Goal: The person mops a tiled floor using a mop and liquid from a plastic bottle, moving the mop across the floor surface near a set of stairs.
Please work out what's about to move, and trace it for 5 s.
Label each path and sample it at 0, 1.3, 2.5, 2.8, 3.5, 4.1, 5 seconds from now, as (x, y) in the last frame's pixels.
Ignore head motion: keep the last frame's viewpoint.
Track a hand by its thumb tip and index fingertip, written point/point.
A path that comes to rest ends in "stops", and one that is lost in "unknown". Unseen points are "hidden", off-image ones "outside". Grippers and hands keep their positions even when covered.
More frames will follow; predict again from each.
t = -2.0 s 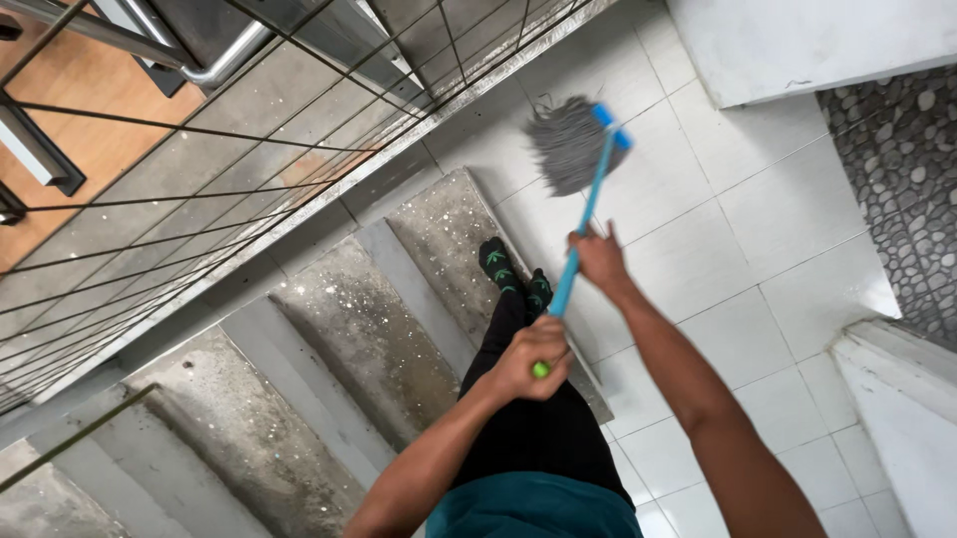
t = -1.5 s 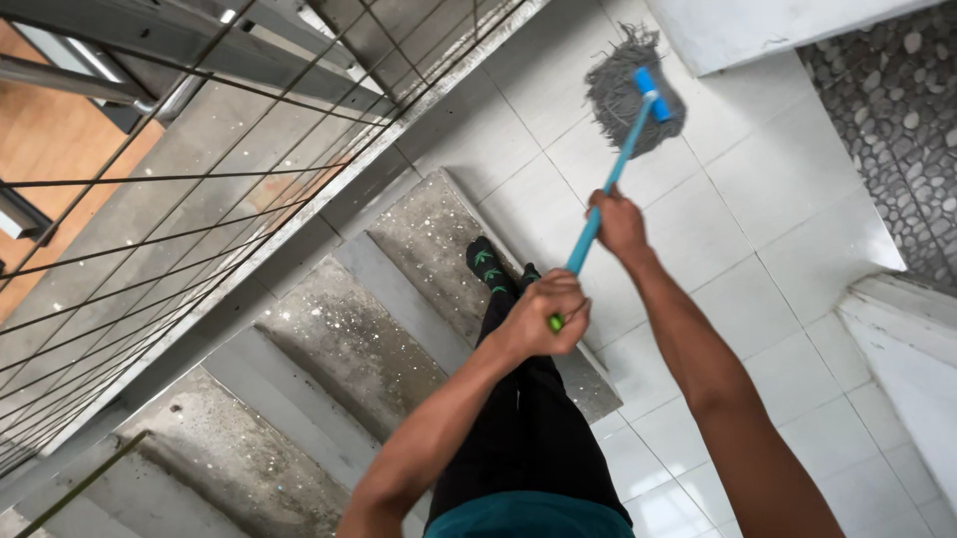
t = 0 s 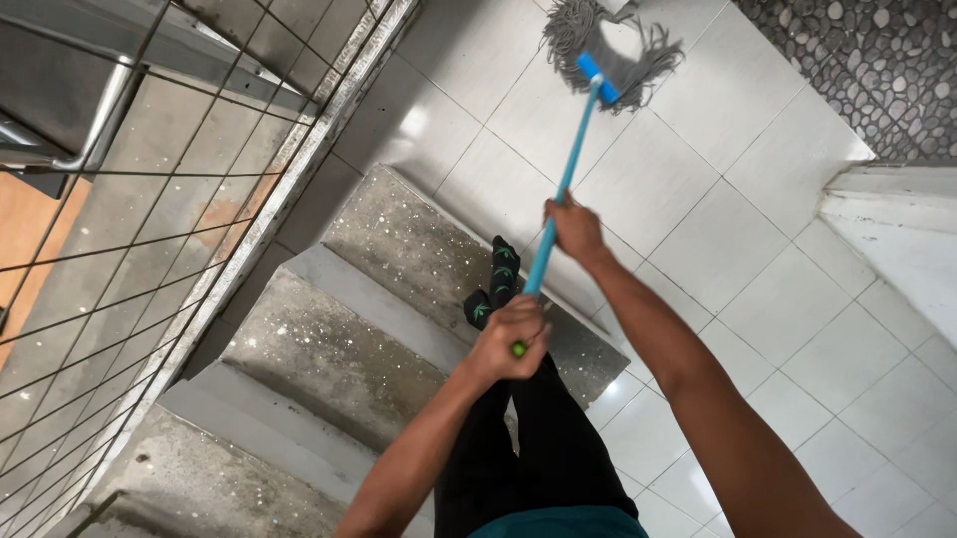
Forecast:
blue-handled mop with gray strings: (576, 149) (675, 157) (643, 354) (584, 336) (484, 247) (724, 213) (573, 256)
left hand: (547, 326)/(525, 343) (694, 316)/(683, 336) (709, 514)/(674, 532) (674, 529)/outside (484, 394)/(482, 417) (702, 365)/(679, 380) (619, 464)/(599, 472)
right hand: (552, 223)/(550, 216) (647, 209)/(646, 202) (607, 382)/(609, 378) (561, 353)/(563, 348) (466, 285)/(460, 274) (678, 262)/(673, 261) (540, 314)/(538, 310)

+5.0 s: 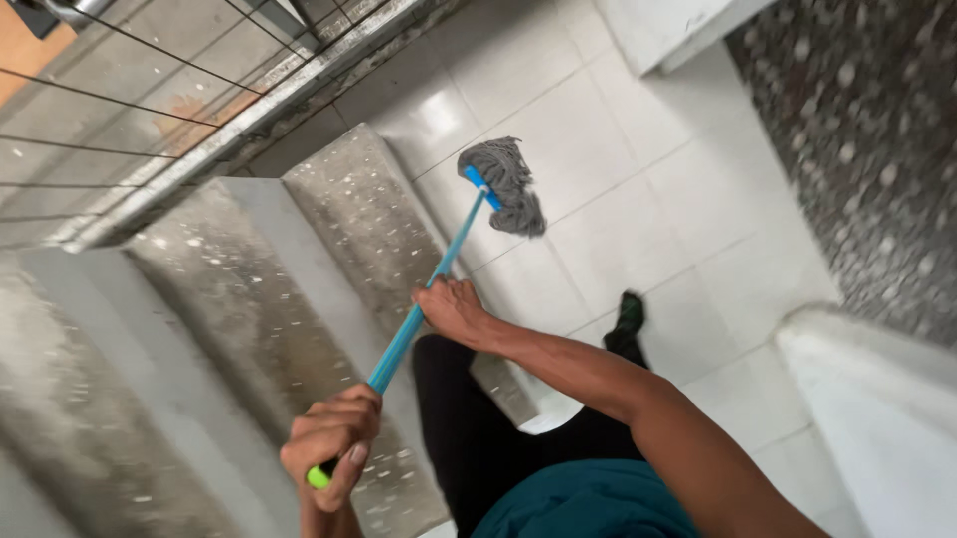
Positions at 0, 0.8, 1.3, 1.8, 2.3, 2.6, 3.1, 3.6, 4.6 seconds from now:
blue-handled mop with gray strings: (455, 247) (767, 227) (634, 381) (713, 353) (742, 359) (637, 507) outside (842, 432) outside
left hand: (361, 448)/(344, 452) (769, 395)/(756, 419) outside outside (703, 504)/(691, 516) outside outside outside outside
right hand: (425, 306)/(425, 301) (692, 275)/(690, 270) (576, 398)/(578, 393) (650, 367)/(646, 366) (673, 354)/(680, 356) (578, 493)/(591, 489) (582, 537)/outside (770, 420)/(776, 418) outside

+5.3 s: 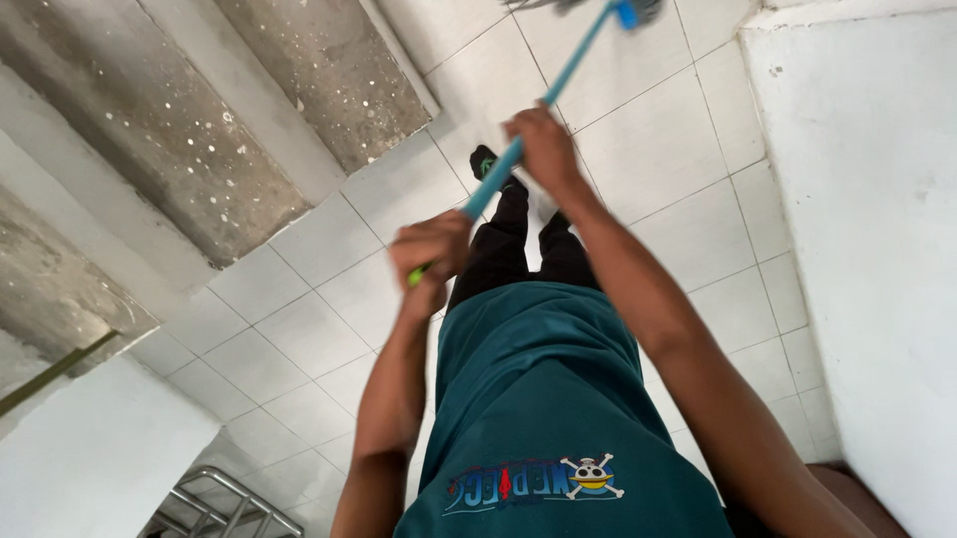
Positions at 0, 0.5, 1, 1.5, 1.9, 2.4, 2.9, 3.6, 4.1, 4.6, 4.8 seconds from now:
blue-handled mop with gray strings: (559, 85) (668, 136) (515, 267) (614, 355) (568, 418) (471, 300) (633, 220) (485, 352) (408, 377) (593, 328) (573, 337)
left hand: (441, 266)/(439, 277) (603, 306)/(593, 307) (516, 467)/(509, 473) (482, 497)/(469, 495) outside (419, 494)/(418, 505) (572, 392)/(569, 392) outside outside (513, 414)/(513, 416) (503, 426)/(496, 429)
right hand: (509, 132)/(512, 134) (614, 136)/(629, 151) (462, 269)/(479, 274) (555, 316)/(562, 324) (499, 363)/(512, 366) (420, 297)/(427, 301) (595, 235)/(586, 228) (460, 353)/(476, 358) (393, 391)/(393, 391) (572, 306)/(583, 312) (560, 309)/(568, 318)

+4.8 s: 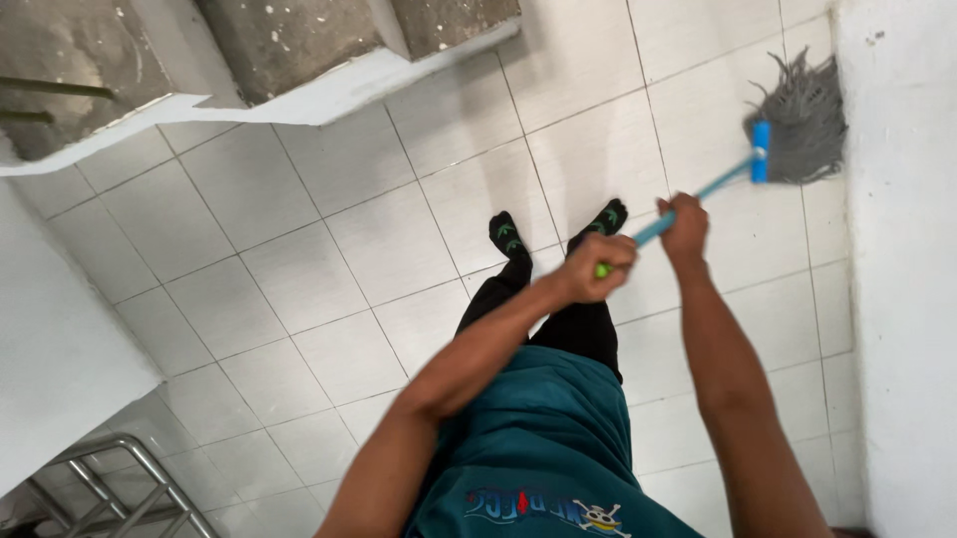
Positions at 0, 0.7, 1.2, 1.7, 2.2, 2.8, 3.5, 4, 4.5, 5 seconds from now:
blue-handled mop with gray strings: (709, 188) (485, 220) (758, 278) (778, 296) (541, 258) (596, 362) (559, 388) (442, 263) (531, 361) (669, 458)
left hand: (620, 271)/(609, 274) (486, 422)/(473, 423) (637, 384)/(626, 387) (703, 437)/(691, 436) (601, 418)/(593, 422) (486, 440)/(467, 425) (458, 499)/(445, 491) (370, 443)/(360, 434) (374, 483)/(358, 458) (571, 521)/(569, 521)
right hand: (659, 199)/(669, 210) (427, 256)/(441, 266) (665, 279)/(671, 283) (694, 275)/(696, 278) (491, 262)/(495, 260) (544, 327)/(544, 323) (513, 342)/(517, 346) (393, 251)/(403, 256) (466, 328)/(468, 322) (612, 415)/(613, 423)

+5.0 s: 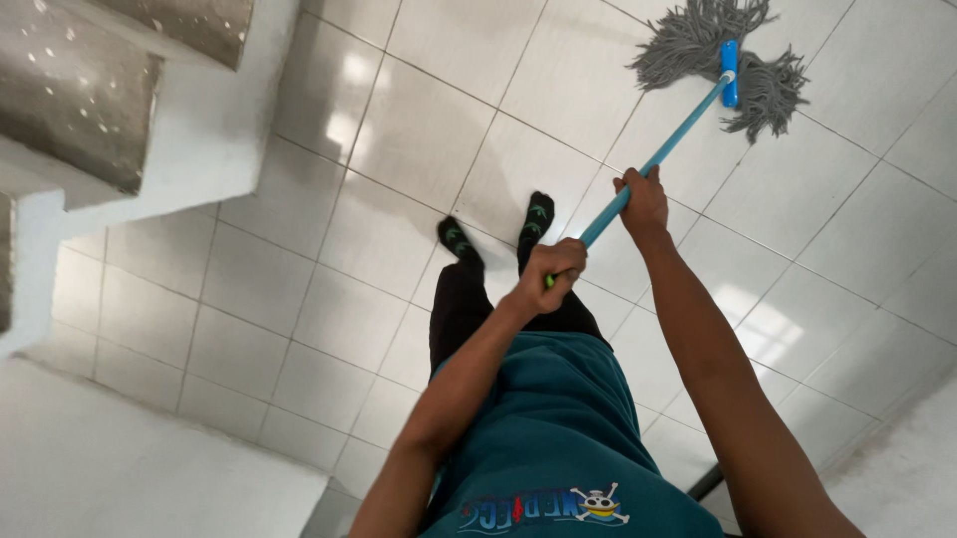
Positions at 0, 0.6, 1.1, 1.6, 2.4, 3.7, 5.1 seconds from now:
blue-handled mop with gray strings: (670, 145) (461, 281) (448, 337) (635, 213) (637, 294) (786, 191) (675, 75)
left hand: (571, 274)/(570, 276) (407, 495)/(404, 505) outside (602, 448)/(615, 461) (663, 529)/outside (951, 448)/(939, 459) (862, 447)/(815, 437)
right hand: (616, 181)/(627, 188) (431, 308)/(444, 307) (439, 390)/(438, 383) (598, 283)/(584, 267) (591, 332)/(583, 326) (701, 229)/(712, 218) (590, 110)/(588, 106)

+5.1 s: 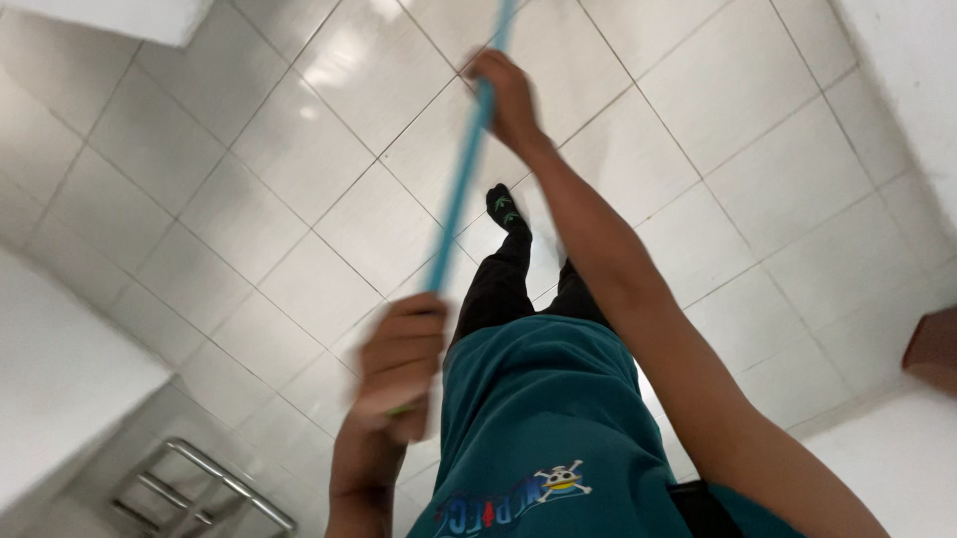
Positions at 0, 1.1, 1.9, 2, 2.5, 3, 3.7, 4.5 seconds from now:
blue-handled mop with gray strings: (493, 57) (741, 278) (664, 190) (662, 194) (754, 273) (726, 256) (495, 204) (773, 109)
left hand: (427, 387)/(427, 382) (606, 396)/(583, 398) (733, 464)/(708, 494) (720, 488)/(683, 491) (659, 377)/(637, 376) (611, 352)/(605, 352) (483, 443)/(472, 451) (729, 302)/(720, 308)
right hand: (475, 85)/(471, 79) (671, 278)/(671, 273) (549, 213)/(562, 209) (547, 214)/(560, 210) (657, 268)/(663, 267) (639, 252)/(635, 247) (468, 262)/(462, 253) (713, 159)/(722, 146)

